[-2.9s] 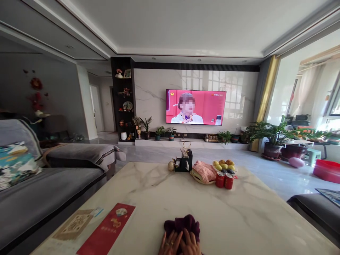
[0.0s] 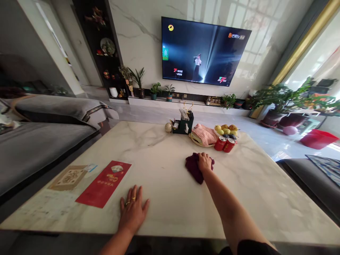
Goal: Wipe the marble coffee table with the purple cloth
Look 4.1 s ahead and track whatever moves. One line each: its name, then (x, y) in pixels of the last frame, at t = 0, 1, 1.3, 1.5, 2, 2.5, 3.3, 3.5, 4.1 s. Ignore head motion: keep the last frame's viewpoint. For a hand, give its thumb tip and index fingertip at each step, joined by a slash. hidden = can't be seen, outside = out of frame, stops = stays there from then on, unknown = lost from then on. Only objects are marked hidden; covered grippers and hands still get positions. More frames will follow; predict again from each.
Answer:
purple cloth: (198, 166) (199, 211) (196, 195) (192, 173) (193, 151) (193, 207) (192, 213) (191, 212) (188, 167)
right hand: (199, 160)/(198, 155) (201, 236)/(198, 206) (199, 205)/(196, 188) (195, 179)/(194, 169) (193, 155)/(195, 148) (199, 235)/(190, 205) (197, 245)/(188, 212) (198, 238)/(186, 212) (188, 175)/(187, 163)

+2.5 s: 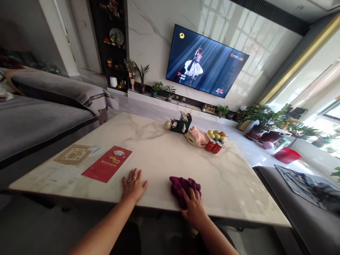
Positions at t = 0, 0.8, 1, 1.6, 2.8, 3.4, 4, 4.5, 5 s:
purple cloth: (184, 190) (183, 193) (182, 193) (183, 160) hidden (199, 153) (197, 168) (201, 186) (149, 158)
right hand: (186, 210)/(182, 188) (184, 216)/(180, 193) (185, 212)/(178, 193) (182, 166)/(182, 157) unknown

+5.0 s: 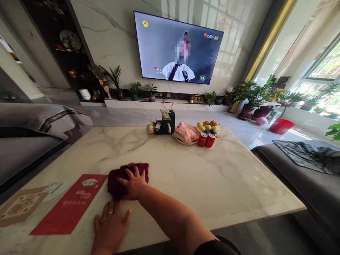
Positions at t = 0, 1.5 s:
purple cloth: (126, 180) (199, 163)
right hand: (120, 196)/(117, 177) (198, 173)/(197, 164)

